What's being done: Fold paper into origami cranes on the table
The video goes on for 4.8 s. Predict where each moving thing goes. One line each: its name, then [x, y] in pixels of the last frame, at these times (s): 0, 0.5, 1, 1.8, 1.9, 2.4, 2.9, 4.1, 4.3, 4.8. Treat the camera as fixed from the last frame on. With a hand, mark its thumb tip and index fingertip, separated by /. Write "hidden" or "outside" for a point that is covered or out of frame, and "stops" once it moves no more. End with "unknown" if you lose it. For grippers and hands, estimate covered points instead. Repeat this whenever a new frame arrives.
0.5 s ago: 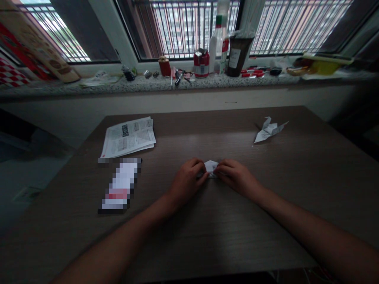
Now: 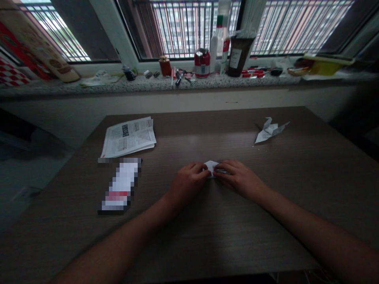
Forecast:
left hand: [205, 177]/[210, 175] [206, 183]/[212, 176] [195, 187]/[203, 181] [205, 196]/[215, 181] [205, 197]/[215, 182] [207, 194]/[211, 180] [199, 178]/[204, 175] [204, 186]/[211, 174] [205, 187]/[210, 173] [205, 187]/[209, 170]
right hand: [219, 179]/[211, 176] [219, 185]/[210, 176] [220, 186]/[210, 177] [222, 182]/[211, 166] [221, 179]/[213, 161] [223, 177]/[214, 164] [222, 178]/[216, 174] [222, 175]/[214, 170] [221, 179]/[213, 172] [221, 188]/[211, 183]

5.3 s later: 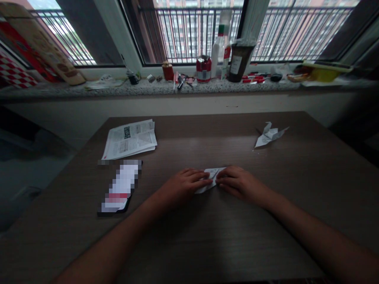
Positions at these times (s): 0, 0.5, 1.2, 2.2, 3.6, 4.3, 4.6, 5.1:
left hand: [198, 186]/[214, 183] [204, 197]/[215, 187] [202, 198]/[215, 187] [204, 199]/[216, 188] [204, 193]/[215, 187] [190, 200]/[204, 187] [191, 200]/[203, 187] [198, 188]/[203, 183]
right hand: [221, 187]/[214, 186] [217, 182]/[218, 181] [218, 180]/[219, 181] [217, 179]/[218, 180] [219, 181]/[219, 180] [217, 183]/[209, 179] [217, 183]/[209, 179] [219, 185]/[213, 182]

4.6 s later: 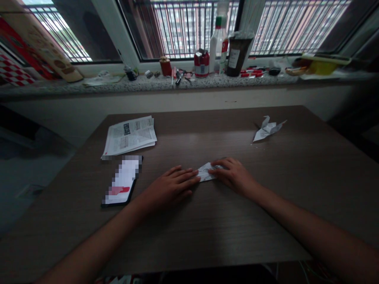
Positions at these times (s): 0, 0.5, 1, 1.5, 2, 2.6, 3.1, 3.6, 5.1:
partly folded printed origami paper: [207, 172] [207, 172] [209, 173] [207, 170] [209, 171] [210, 172] [210, 167] [211, 165] [209, 170]
left hand: [191, 193]/[203, 180] [198, 181]/[202, 176] [204, 187]/[208, 174] [206, 186]/[209, 172] [198, 181]/[208, 175] [200, 181]/[205, 175] [196, 172]/[199, 167] [205, 190]/[213, 175] [203, 184]/[208, 171]
right hand: [217, 176]/[209, 172] [219, 178]/[213, 175] [218, 181]/[209, 173] [218, 185]/[208, 178] [219, 179]/[212, 173] [220, 177]/[214, 172] [223, 167]/[217, 165] [222, 166]/[217, 160] [217, 181]/[208, 174]

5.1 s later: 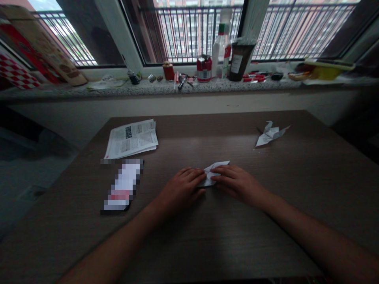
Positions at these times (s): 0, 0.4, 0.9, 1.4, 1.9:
left hand: [204, 190]/[209, 177] [204, 188]/[210, 183] [207, 187]/[208, 183] [207, 188]/[209, 185] [206, 181]/[207, 182]
right hand: [219, 187]/[210, 180] [219, 188]/[214, 183] [218, 184]/[215, 184] [218, 186]/[216, 185] [217, 179]/[215, 179]

